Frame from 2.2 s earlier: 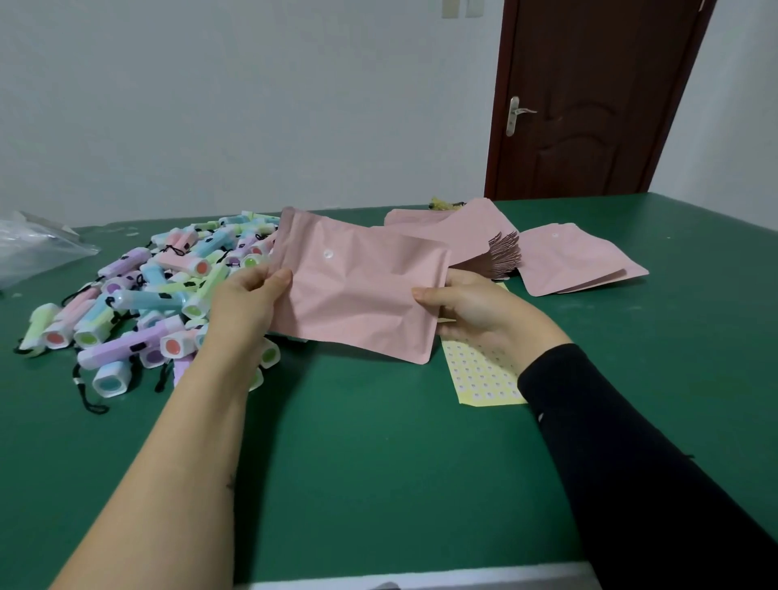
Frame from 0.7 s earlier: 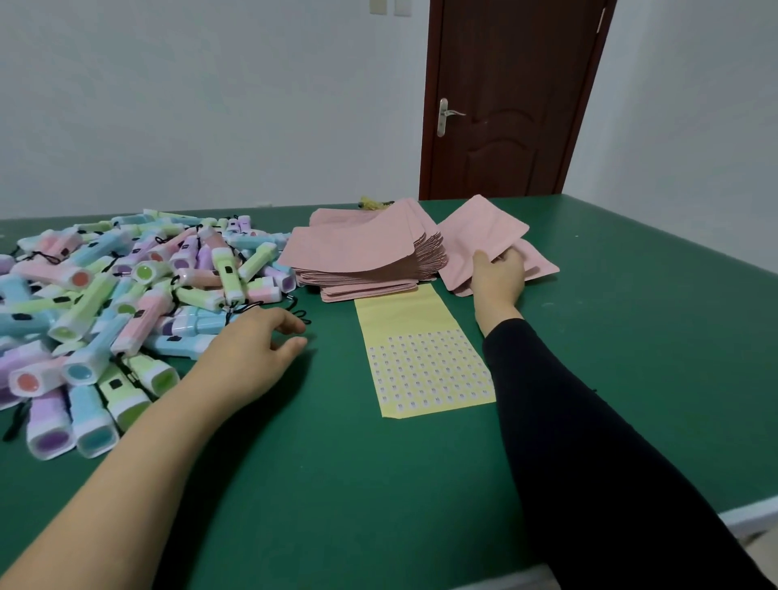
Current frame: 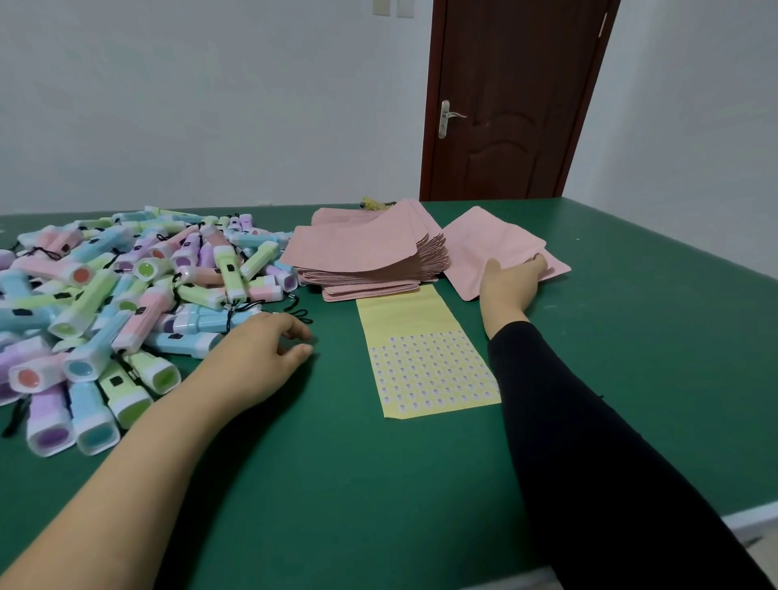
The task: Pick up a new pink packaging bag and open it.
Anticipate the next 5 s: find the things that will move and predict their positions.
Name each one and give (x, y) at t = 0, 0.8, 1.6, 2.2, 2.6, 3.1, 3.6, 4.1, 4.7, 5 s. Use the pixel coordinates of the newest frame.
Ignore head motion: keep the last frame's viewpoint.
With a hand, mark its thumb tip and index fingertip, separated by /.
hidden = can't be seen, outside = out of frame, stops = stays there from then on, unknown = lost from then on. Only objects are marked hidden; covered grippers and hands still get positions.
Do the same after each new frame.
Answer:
pink pouch with sticker: (491, 248) (495, 243) (475, 261) stops
pink zip pouch: (357, 243) (357, 243) (357, 243) (319, 237) (135, 234) (183, 250) (160, 298) (186, 289) (152, 269) (159, 272)
left hand: (308, 343)/(310, 335) (315, 349)/(316, 337) (317, 351)/(316, 333) (319, 352)/(316, 334) (308, 320)/(289, 278) (218, 256)/(196, 256) (169, 269)/(178, 270) (156, 268)/(155, 269) (279, 273)/(264, 269) (273, 271)/(272, 271)
right hand: (497, 265)/(535, 256) (448, 282)/(445, 280) (451, 237)/(445, 210) (401, 242)/(396, 240) (323, 203)/(314, 200) (329, 263)/(325, 263) (272, 307)/(266, 296) (320, 261)/(331, 288) (286, 253)/(249, 265) (287, 253)/(256, 263)

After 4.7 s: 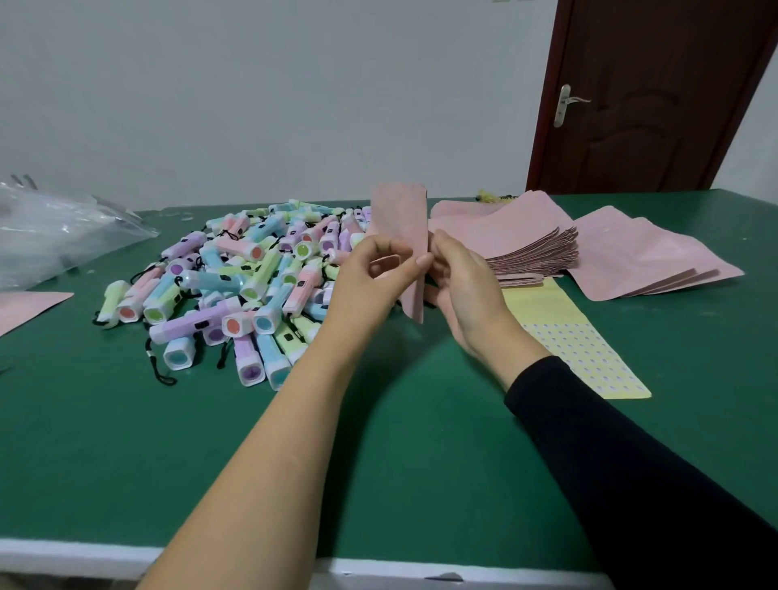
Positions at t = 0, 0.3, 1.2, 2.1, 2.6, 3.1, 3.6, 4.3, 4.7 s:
pink zip pouch: (400, 237) (405, 238) (415, 232) (439, 244) (424, 226) (415, 238) (441, 242) (431, 224) (420, 236)
left hand: (424, 256)/(409, 253) (419, 254)/(418, 254) (405, 253)/(409, 259) (419, 268)/(429, 265) (412, 274)/(416, 286) (404, 276)/(414, 286) (419, 271)/(415, 277) (417, 295)/(403, 237) (410, 298)/(403, 227)
right hand: (431, 239)/(400, 248) (432, 239)/(407, 246) (424, 260)/(414, 263) (433, 270)/(424, 271) (431, 267)/(427, 283) (436, 265)/(430, 280) (434, 273)/(425, 274) (425, 281)/(426, 229) (440, 283)/(431, 221)

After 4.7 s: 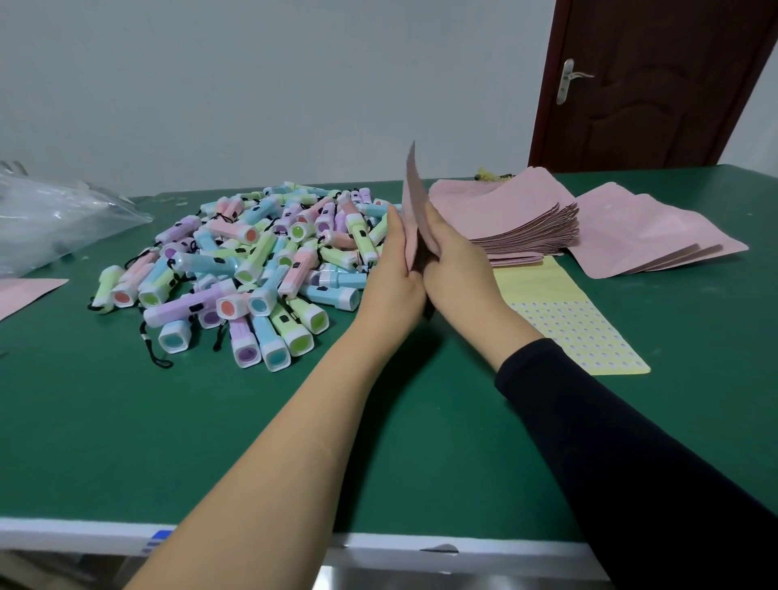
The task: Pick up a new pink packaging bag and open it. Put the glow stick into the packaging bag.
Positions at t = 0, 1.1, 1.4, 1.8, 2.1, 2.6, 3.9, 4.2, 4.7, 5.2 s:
pink zip pouch: (416, 213) (419, 231) (432, 214) (405, 230) (412, 235) (404, 240) (322, 216) (312, 210) (329, 209) (337, 209)
light blue glow stick: (342, 277) (342, 277) (342, 277) (342, 277) hidden hidden (375, 282) (402, 261) (411, 268) (378, 147)
left hand: (407, 278)/(399, 204) (394, 259)/(416, 210) (417, 256)/(387, 203) (424, 225)/(448, 242) (429, 245)/(433, 248) (423, 263)/(425, 261) (278, 189)/(347, 202) (267, 191)/(336, 199) (285, 190)/(361, 200) (285, 191)/(356, 193)
right hand: (437, 262)/(427, 198) (449, 252)/(418, 212) (473, 251)/(445, 189) (445, 256)/(406, 205) (465, 257)/(442, 184) (459, 258)/(421, 192) (374, 289)/(378, 270) (410, 239)/(419, 238) (406, 233)/(413, 221) (395, 154)/(421, 128)

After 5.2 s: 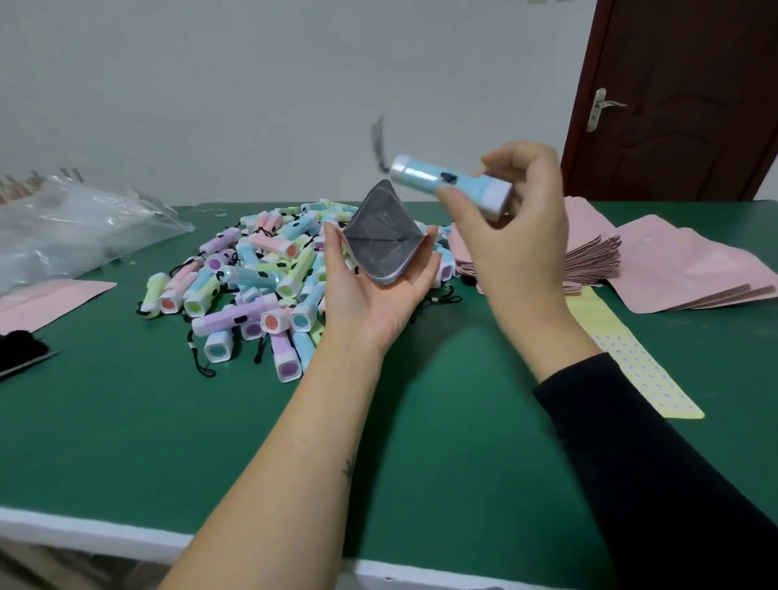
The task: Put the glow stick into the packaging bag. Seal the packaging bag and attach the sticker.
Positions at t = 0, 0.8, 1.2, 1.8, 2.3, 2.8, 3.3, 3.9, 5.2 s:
pink zip pouch: (384, 232) (400, 226) (401, 232) (424, 229) (424, 222) (429, 234) (442, 283) (441, 289) (423, 288)
light blue glow stick: (450, 184) (408, 245) (405, 262) (422, 253) (430, 221) hidden hidden hidden hidden
left hand: (337, 213)/(402, 217) (367, 215)/(426, 220) (363, 218)/(434, 218) (370, 204)/(462, 222) (351, 200)/(480, 232) (400, 225)/(399, 229) (410, 246)/(409, 248) (436, 262)/(420, 259) (407, 258)/(404, 257)
right hand: (452, 186)/(480, 162) (418, 256)/(411, 239) (444, 233)/(414, 206) (471, 256)/(458, 261) (481, 258)/(462, 238) (482, 228)/(468, 235) (453, 256)/(450, 251) (450, 261)/(447, 257) (445, 318)/(434, 306)

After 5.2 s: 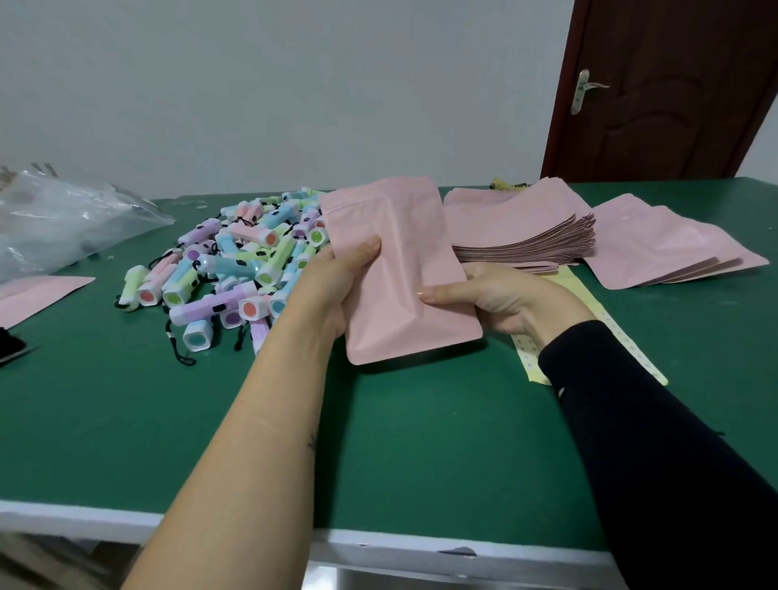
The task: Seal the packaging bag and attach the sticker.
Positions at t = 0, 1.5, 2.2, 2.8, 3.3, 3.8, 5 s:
pink zip pouch: (400, 270) (419, 275) (421, 270) (419, 285) (415, 294) (436, 201) (412, 231)
left hand: (383, 241)/(381, 240) (404, 269)/(400, 253) (405, 244)/(401, 246) (400, 257)/(394, 252) (410, 260)/(403, 255) (448, 241)/(414, 196) (392, 260)/(397, 248)
right hand: (421, 299)/(411, 287) (424, 246)/(427, 250) (424, 245)/(425, 246) (422, 260)/(428, 256) (417, 264)/(417, 255) (454, 187)/(434, 192) (448, 266)/(443, 258)

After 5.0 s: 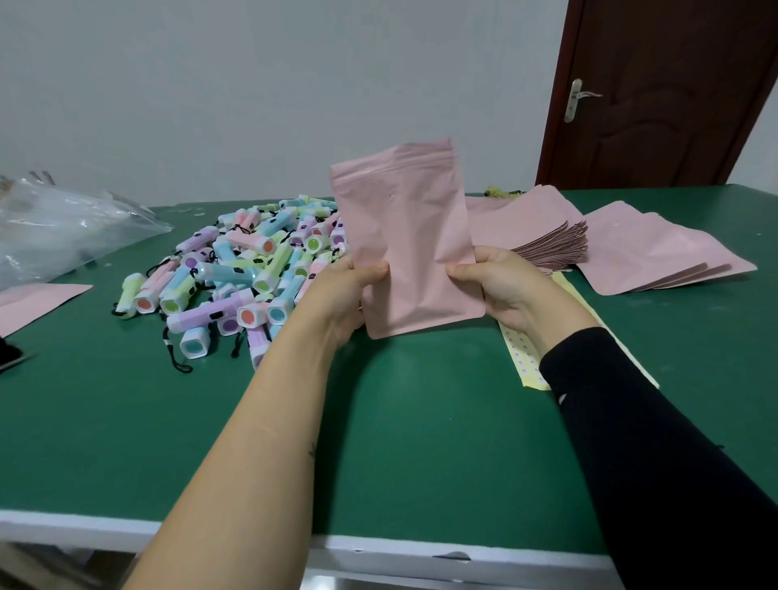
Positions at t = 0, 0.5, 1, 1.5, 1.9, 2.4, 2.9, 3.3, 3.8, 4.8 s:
pink zip pouch: (407, 238) (432, 240) (427, 267) (420, 292) (420, 301) (420, 301) (424, 312) (429, 314) (439, 323) (443, 328)
left hand: (387, 267)/(392, 256) (404, 294)/(403, 278) (407, 291)/(406, 275) (403, 273)/(397, 267) (408, 271)/(403, 274) (402, 276)/(401, 272) (415, 285)/(405, 271) (405, 273)/(398, 257) (386, 269)/(383, 261) (384, 285)/(374, 284)
right hand: (443, 272)/(438, 265) (451, 273)/(444, 259) (438, 274)/(433, 267) (429, 274)/(425, 274) (421, 268)/(424, 270) (424, 277)/(424, 270) (416, 286)/(426, 271) (426, 291)/(428, 274) (432, 302)/(431, 282) (434, 306)/(444, 296)

